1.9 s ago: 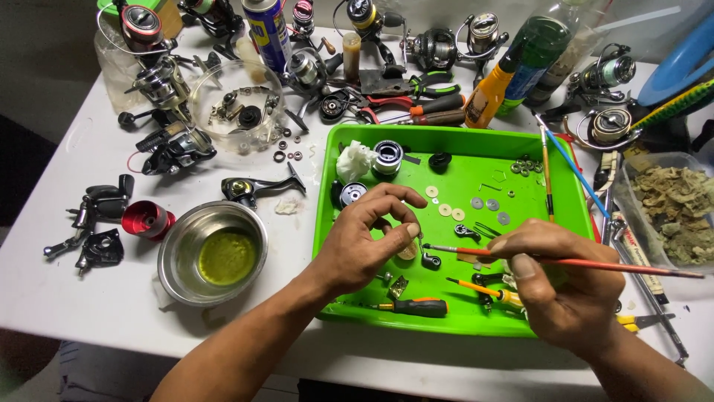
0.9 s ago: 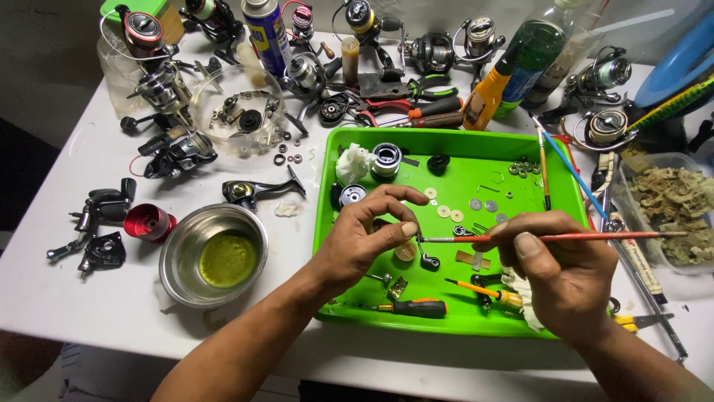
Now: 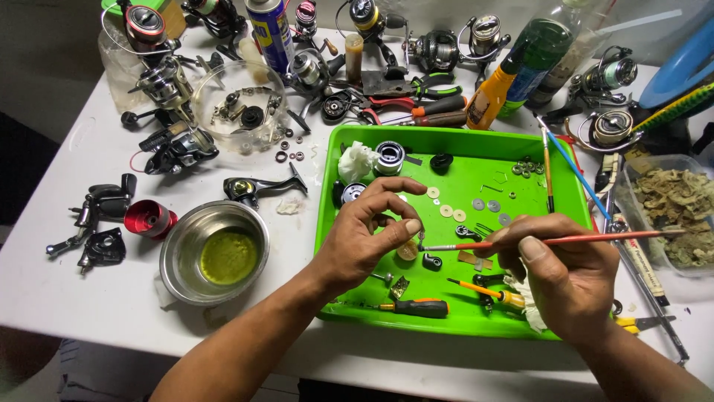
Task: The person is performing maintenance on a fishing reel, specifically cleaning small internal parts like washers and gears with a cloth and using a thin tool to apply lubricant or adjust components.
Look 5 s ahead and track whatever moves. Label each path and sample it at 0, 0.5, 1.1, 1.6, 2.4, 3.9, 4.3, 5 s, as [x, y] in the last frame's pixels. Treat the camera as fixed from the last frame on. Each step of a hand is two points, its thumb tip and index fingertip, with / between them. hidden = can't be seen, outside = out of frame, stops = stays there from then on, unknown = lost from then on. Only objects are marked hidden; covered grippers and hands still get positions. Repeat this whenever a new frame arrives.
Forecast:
red-handled paintbrush: [554, 241] [554, 243] [553, 233] [570, 233] [471, 256] [488, 278] stops
small thin metal spring: [422, 240] [421, 242] [420, 239] [410, 218] [397, 210] [425, 248] [424, 246] [423, 264]
left hand: [416, 224]/[416, 231] [415, 224]/[417, 230] [418, 224]/[418, 227] [402, 205]/[403, 207] [392, 200]/[392, 200] [426, 237]/[425, 233] [427, 237]/[424, 237] [421, 250]/[417, 249]
right hand: [526, 242]/[500, 243] [526, 245]/[502, 244] [529, 233]/[510, 231] [541, 233]/[522, 223] [481, 269]/[470, 261] [433, 244]/[437, 235] [434, 249]/[436, 241] [436, 257]/[432, 259]

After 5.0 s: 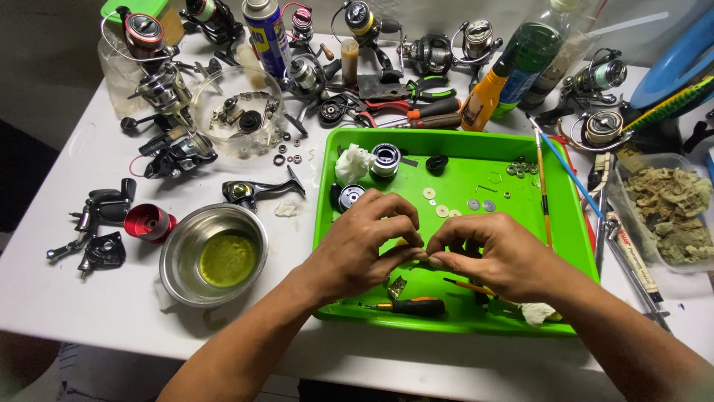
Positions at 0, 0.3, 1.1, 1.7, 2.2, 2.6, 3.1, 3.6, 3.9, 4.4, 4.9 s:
small thin metal spring: [419, 264] [419, 272] [471, 179] [477, 188] [488, 184] [482, 185] [466, 198] [444, 265] [439, 268] [455, 220] hidden
black reel rotor: [350, 198] [350, 198] [350, 198] [350, 198] [350, 198] [371, 203] [377, 209] [405, 214] [393, 209] [439, 245] [432, 248]
stained off-white rag: [537, 312] [537, 312] [540, 272] [538, 272] [571, 314] stops
left hand: [417, 250]/[413, 248] [424, 258]/[411, 250] [554, 317]/[545, 317] [555, 308]/[546, 310] [470, 256]/[470, 220] [374, 212]/[363, 199] [381, 221]/[378, 193] [392, 200]/[399, 185] [383, 180]/[403, 181] [432, 204]/[456, 211] [434, 213]/[449, 205]
right hand: [432, 256]/[428, 258] [434, 262]/[424, 263] [489, 180]/[489, 171] [495, 188]/[495, 178] [506, 185]/[506, 176] [497, 185]/[495, 179] [483, 196]/[480, 190] [460, 258]/[459, 257] [452, 262]/[454, 261] [465, 230]/[468, 220] [462, 231]/[457, 225]

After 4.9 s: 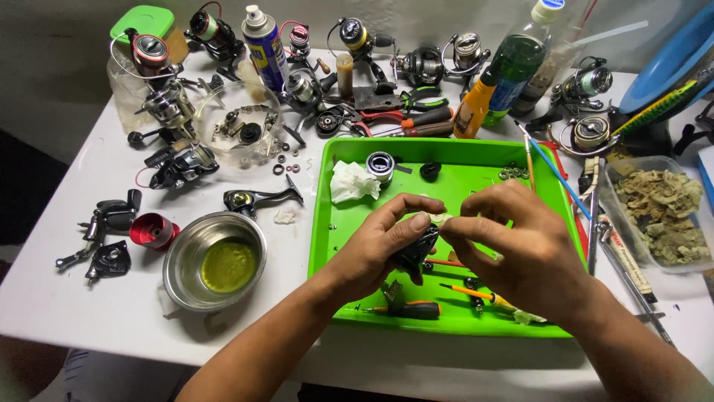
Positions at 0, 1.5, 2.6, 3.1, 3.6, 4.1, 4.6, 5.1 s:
L-shaped metal pin: [478, 195] [478, 195] [478, 195] [478, 195] [465, 194] [453, 193] [433, 215] [434, 220]
black reel rotor: [414, 248] [405, 211] [396, 216] [397, 214] [393, 215] [400, 213] stops
left hand: [424, 218]/[440, 210] [397, 228]/[399, 191] [381, 233]/[381, 207] [380, 232]/[377, 206] [384, 235]/[379, 190] [414, 229]/[405, 193] [424, 235]/[429, 234] [422, 238]/[427, 236]
right hand: [451, 234]/[445, 228] [415, 218]/[412, 197] [434, 205]/[435, 181] [489, 203]/[487, 190] [481, 199]/[489, 192] [458, 202]/[454, 197] [435, 226]/[432, 224] [437, 220]/[432, 221]

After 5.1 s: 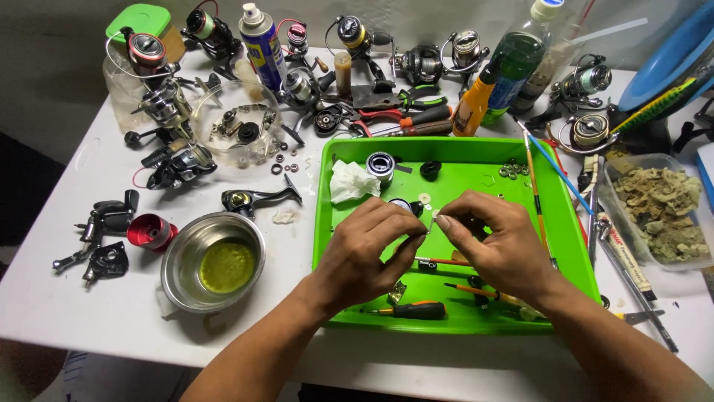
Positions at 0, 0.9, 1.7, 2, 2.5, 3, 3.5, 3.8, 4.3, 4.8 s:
red-handled paintbrush: [455, 262] [455, 262] [456, 234] [510, 269] [458, 237] [473, 250] [479, 216] [457, 238] [454, 253] [422, 257]
L-shaped metal pin: [434, 218] [424, 234] hidden hidden [386, 263] [397, 248] [402, 241] [404, 238] [407, 233] [426, 251]
left hand: [422, 236]/[427, 234] [412, 225]/[415, 221] [396, 207]/[393, 209] [389, 204]/[387, 206] [389, 246]/[396, 240] [394, 237]/[396, 237] [373, 203]/[372, 203] [380, 206]/[379, 204] [399, 220]/[400, 216] [413, 241]/[416, 237]
right hand: [437, 218]/[432, 219] [445, 245]/[437, 248] [467, 256]/[461, 242] [479, 257]/[462, 253] [433, 255]/[427, 248] [454, 252]/[428, 234] [510, 251]/[477, 236] [495, 257]/[466, 235] [457, 260]/[473, 251] [434, 269]/[431, 261]

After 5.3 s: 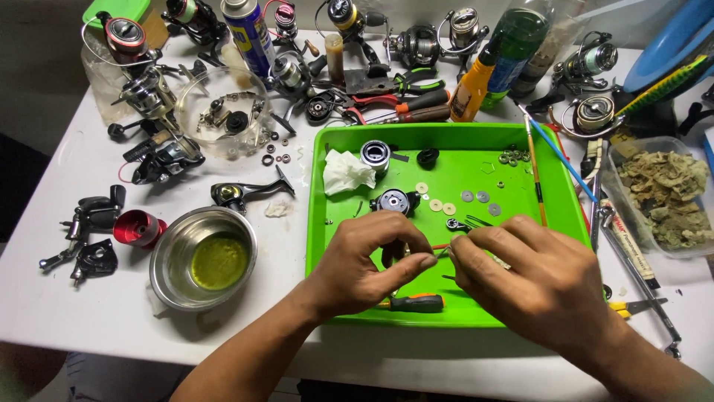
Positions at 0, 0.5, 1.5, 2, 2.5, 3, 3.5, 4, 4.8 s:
red-handled paintbrush: [443, 247] [449, 246] [460, 245] [445, 223] [431, 215] [435, 216] [454, 202] stops
L-shaped metal pin: [431, 246] [438, 249] [422, 207] [401, 189] [393, 183] [399, 188] [413, 201] [426, 214] [433, 251]
left hand: [435, 257]/[424, 258] [432, 270]/[437, 276] [419, 228]/[420, 232] [400, 209]/[406, 208] [395, 201]/[399, 202] [401, 205]/[404, 207] [412, 219]/[420, 229] [422, 234]/[431, 243] [431, 258]/[430, 276]
right hand: [454, 261]/[459, 250] [443, 265]/[443, 253] [475, 248]/[472, 231] [472, 229]/[475, 218] [452, 207]/[448, 205] [470, 227]/[462, 209] [470, 251]/[485, 242] [462, 227]/[450, 212] [435, 243]/[433, 241]

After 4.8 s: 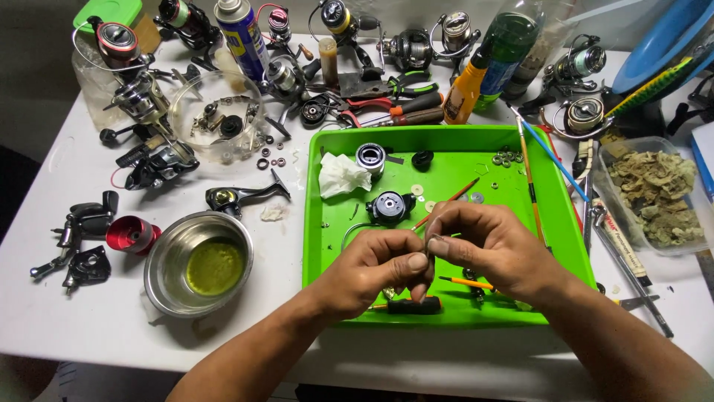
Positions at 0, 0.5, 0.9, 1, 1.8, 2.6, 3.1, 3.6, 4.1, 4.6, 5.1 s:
L-shaped metal pin: [427, 252] [429, 241] [429, 239] [427, 242] [423, 235] [429, 243] [432, 240] [428, 240] [431, 257] [431, 251] [431, 246]
left hand: [426, 260]/[425, 278] [424, 254]/[425, 272] [425, 253]/[427, 269] [425, 252]/[426, 268] [427, 253]/[427, 251] [426, 262]/[421, 282] [422, 260]/[425, 280] [419, 259]/[424, 279] [433, 261]/[438, 272] [426, 252]/[418, 270] [429, 253]/[430, 262]
right hand: [430, 245]/[428, 243] [428, 246]/[428, 243] [429, 242]/[430, 241] [434, 232]/[433, 236] [431, 240]/[428, 229] [431, 246]/[443, 240] [434, 243]/[430, 235] [438, 237]/[431, 218] [434, 261]/[434, 261] [431, 257]/[437, 253] [437, 252]/[444, 246]

